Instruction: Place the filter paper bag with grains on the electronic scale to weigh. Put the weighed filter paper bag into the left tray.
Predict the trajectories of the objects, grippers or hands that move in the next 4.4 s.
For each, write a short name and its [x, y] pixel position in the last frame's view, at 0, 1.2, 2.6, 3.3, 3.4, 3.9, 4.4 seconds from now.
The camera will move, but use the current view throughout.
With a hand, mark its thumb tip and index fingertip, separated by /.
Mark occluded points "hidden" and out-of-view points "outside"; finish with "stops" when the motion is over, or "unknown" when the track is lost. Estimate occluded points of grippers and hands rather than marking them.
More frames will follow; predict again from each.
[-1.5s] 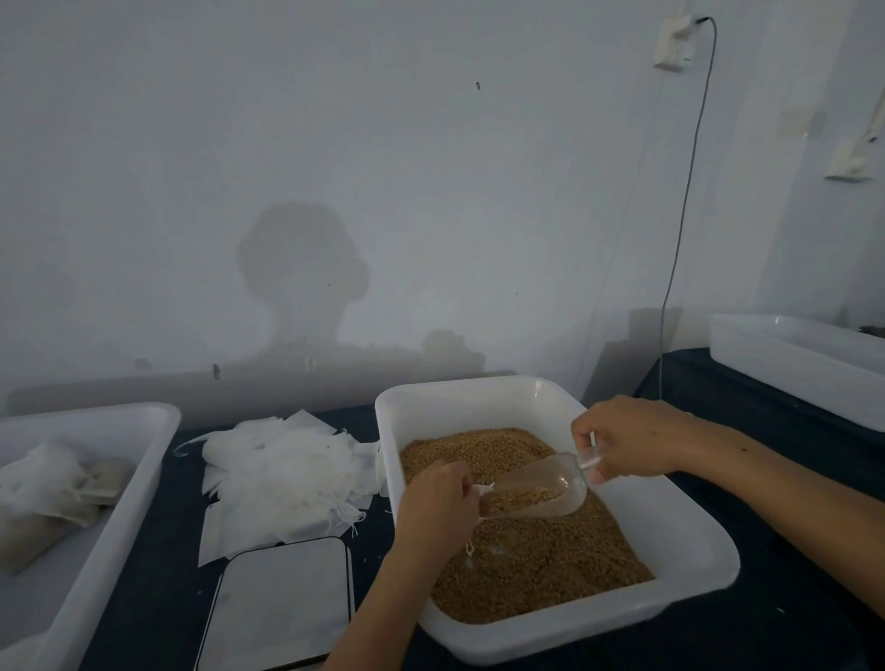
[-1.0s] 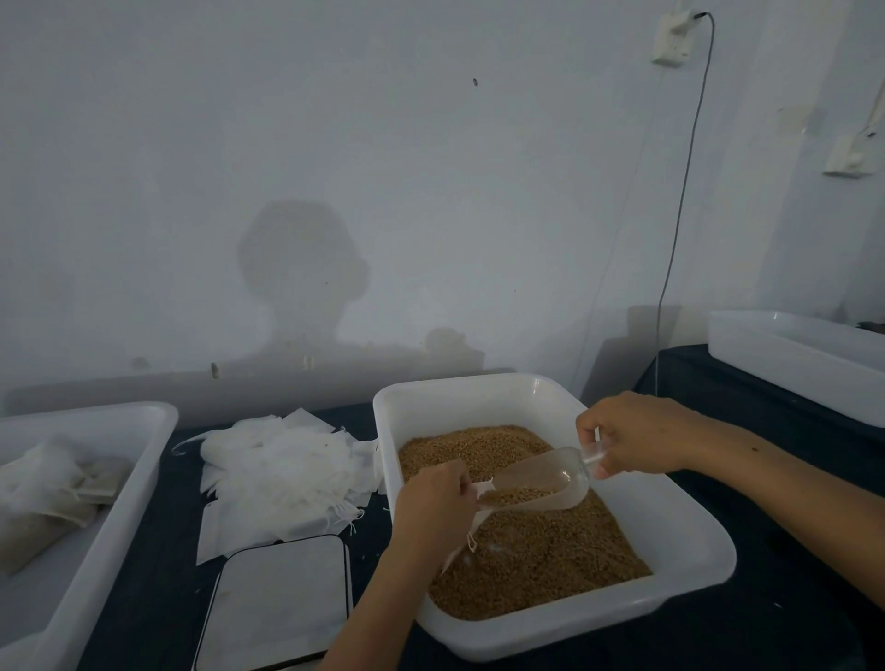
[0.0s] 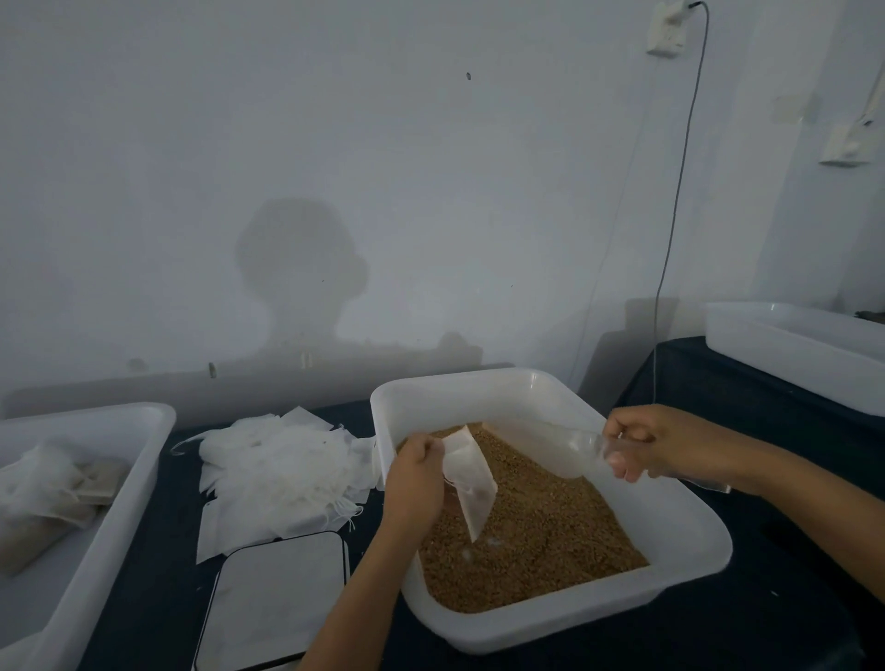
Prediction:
clear plastic scoop: [574, 451] hidden [489, 496] stops
white filter paper bag: [469, 480] [386, 488] [283, 565] stops
left hand: [433, 440]/[446, 456] [362, 424]/[371, 452] [243, 548]/[222, 523] [221, 554]/[203, 535] [224, 555]/[207, 535] [290, 530]/[262, 502] [269, 529]/[262, 526]
right hand: [601, 459]/[605, 460] [359, 476]/[367, 450] [321, 527]/[321, 493] [341, 526]/[329, 502] [341, 528]/[327, 504] [316, 548]/[301, 529] [322, 531]/[284, 528]

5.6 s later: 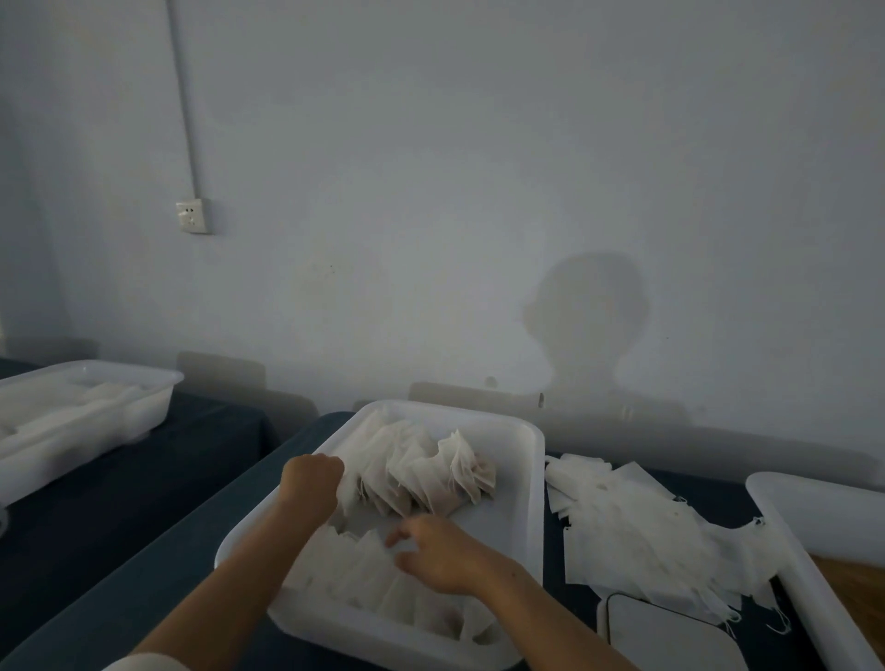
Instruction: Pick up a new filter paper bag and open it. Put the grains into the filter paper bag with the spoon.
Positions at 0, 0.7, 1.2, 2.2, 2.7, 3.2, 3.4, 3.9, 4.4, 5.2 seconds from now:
white filter paper bag: hidden hidden [643, 532] [842, 543] outside outside outside outside outside outside
left hand: [320, 480]/[327, 481] [411, 445]/[414, 424] [515, 466]/[515, 466] [758, 503]/[776, 540] outside outside outside outside outside outside
right hand: [395, 550]/[388, 532] [598, 466]/[572, 459] [642, 541]/[661, 514] outside/[826, 497] outside outside outside outside outside outside

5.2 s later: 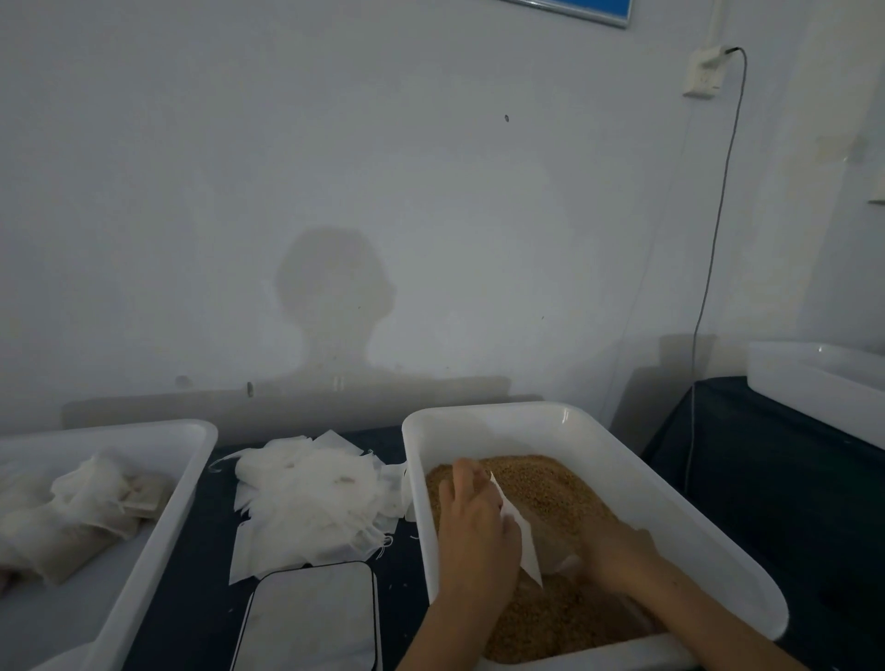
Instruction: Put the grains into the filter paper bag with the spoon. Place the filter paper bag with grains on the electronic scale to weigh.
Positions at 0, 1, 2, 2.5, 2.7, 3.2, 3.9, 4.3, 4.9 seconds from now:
clear plastic scoop: [564, 556] [608, 555] [595, 502] [588, 508] [587, 501] [580, 492] [584, 484] [553, 536] [546, 543]
white filter paper bag: [520, 534] [520, 544] [500, 546] [491, 548] [493, 549] [492, 558] [490, 531] [461, 493] [332, 545]
left hand: [502, 503]/[504, 506] [516, 500]/[515, 487] [494, 519]/[497, 509] [507, 517]/[501, 510] [508, 522]/[503, 516] [507, 525]/[499, 517] [486, 489]/[482, 497] [442, 452]/[443, 464] [315, 497]/[319, 500]
right hand: [566, 563]/[583, 570] [640, 551]/[640, 541] [636, 520]/[638, 514] [629, 508]/[620, 495] [627, 499]/[615, 483] [615, 479]/[594, 449] [612, 512]/[624, 511] [566, 550]/[581, 512] [338, 535]/[336, 526]

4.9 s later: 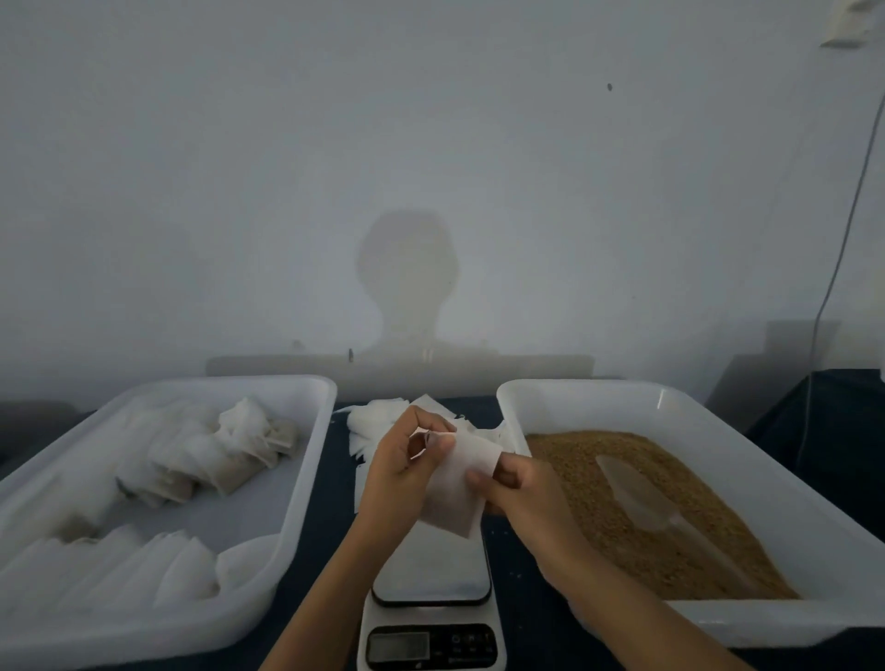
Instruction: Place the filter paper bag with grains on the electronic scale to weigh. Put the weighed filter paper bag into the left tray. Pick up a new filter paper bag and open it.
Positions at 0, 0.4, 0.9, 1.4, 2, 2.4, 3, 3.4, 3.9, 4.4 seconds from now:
white filter paper bag: [459, 481] [431, 517] [432, 522] [432, 526] [433, 524] [433, 529] [249, 456] [107, 505] [68, 541] hidden
left hand: [444, 439]/[450, 441] [425, 507]/[411, 506] [397, 501]/[385, 477] [379, 503]/[371, 485] [418, 501]/[405, 480] [435, 491]/[414, 471] [242, 424]/[231, 429] [90, 483]/[77, 487] [43, 508]/[47, 495] [174, 428]/[169, 416]
right hand: [463, 474]/[461, 466] [445, 492]/[443, 501] [465, 494]/[465, 463] [490, 510]/[480, 478] [461, 495]/[457, 472] [438, 477]/[430, 465] [254, 422]/[230, 412] [132, 499]/[128, 506] [74, 536]/[89, 533] [304, 398]/[287, 402]

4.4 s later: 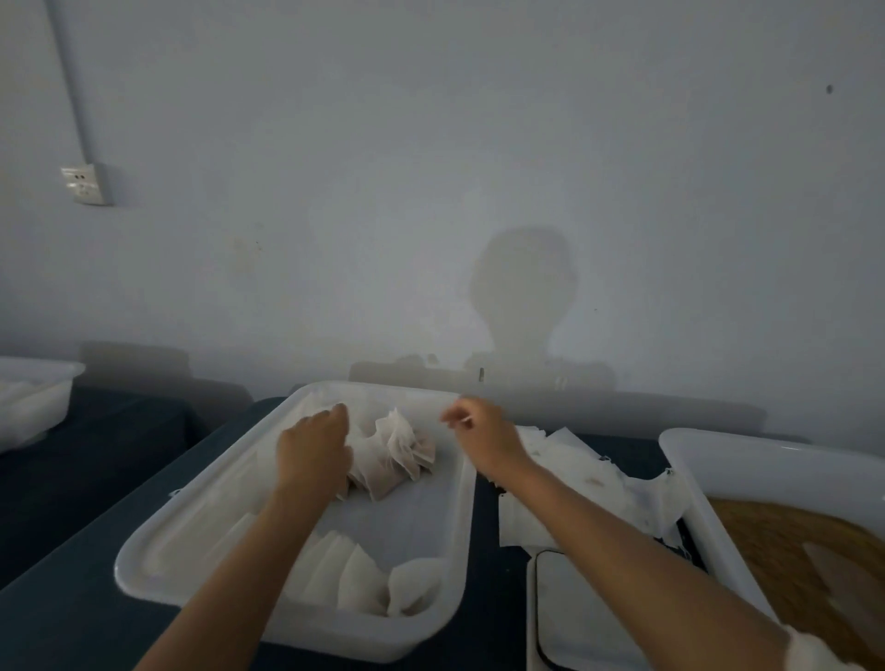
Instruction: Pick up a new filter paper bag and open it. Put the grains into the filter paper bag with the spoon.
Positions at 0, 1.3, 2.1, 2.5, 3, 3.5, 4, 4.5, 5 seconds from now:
clear plastic scoop: [855, 598] [855, 598] [855, 598] [855, 598] [855, 598] [855, 598] [855, 598] outside outside
white filter paper bag: hidden [590, 496] [754, 539] outside outside [875, 628] [871, 663] [862, 609] [857, 601]
left hand: [354, 433]/[350, 420] [482, 450]/[480, 450] [694, 500]/[702, 522] [856, 538]/[868, 560] [876, 552]/[870, 581] [869, 578]/[861, 583] [848, 599]/[864, 619] [832, 604]/[859, 626] [817, 592]/[850, 589]
right hand: [466, 421]/[450, 423] [622, 470]/[617, 488] [758, 512]/[733, 518] [864, 553]/outside outside/[860, 576] [872, 569]/[860, 570] outside outside outside

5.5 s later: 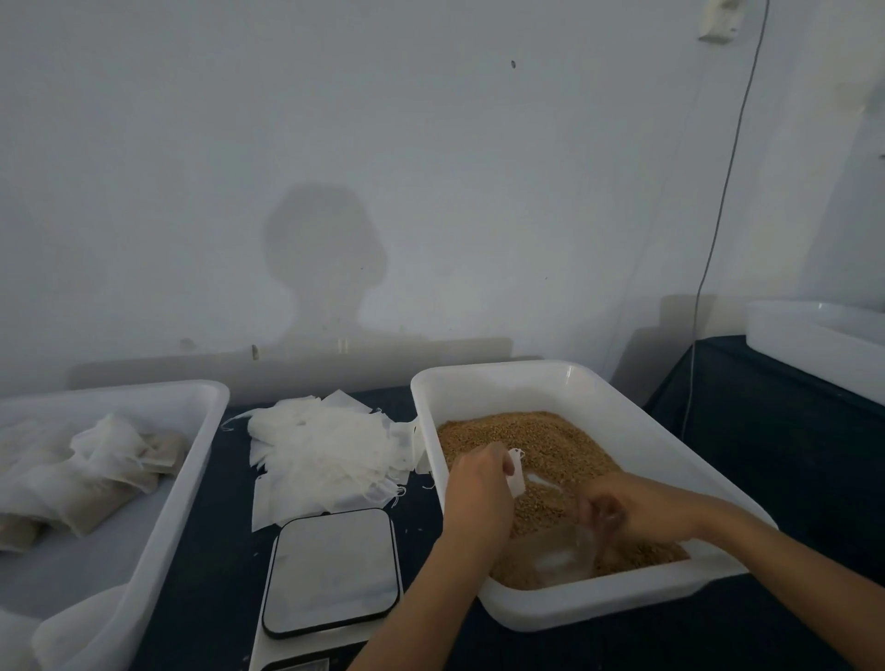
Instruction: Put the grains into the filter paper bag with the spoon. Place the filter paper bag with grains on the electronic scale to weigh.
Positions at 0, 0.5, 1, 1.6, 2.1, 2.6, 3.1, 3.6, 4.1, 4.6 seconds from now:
clear plastic scoop: [570, 548] [607, 477] [589, 457] [574, 435] [603, 483] [552, 531] [591, 458] [573, 438] [591, 437] [554, 490]
white filter paper bag: [516, 473] [517, 480] [515, 483] [513, 488] [500, 463] [502, 470] [507, 493] stops
left hand: [492, 466]/[507, 457] [497, 463]/[494, 430] [510, 459]/[509, 464] [496, 454]/[503, 461] [479, 428]/[485, 437] [479, 434]/[483, 442] [499, 448]/[495, 456] [496, 451]/[497, 456] [489, 447]/[494, 452] [487, 431]/[481, 434]
right hand: [604, 549]/[587, 534] [649, 498]/[646, 478] [622, 459]/[620, 437] [611, 416]/[601, 398] [631, 474]/[624, 458] [576, 515]/[567, 506] [631, 465]/[625, 446] [614, 414]/[601, 409] [624, 442]/[634, 429] [567, 498]/[575, 471]

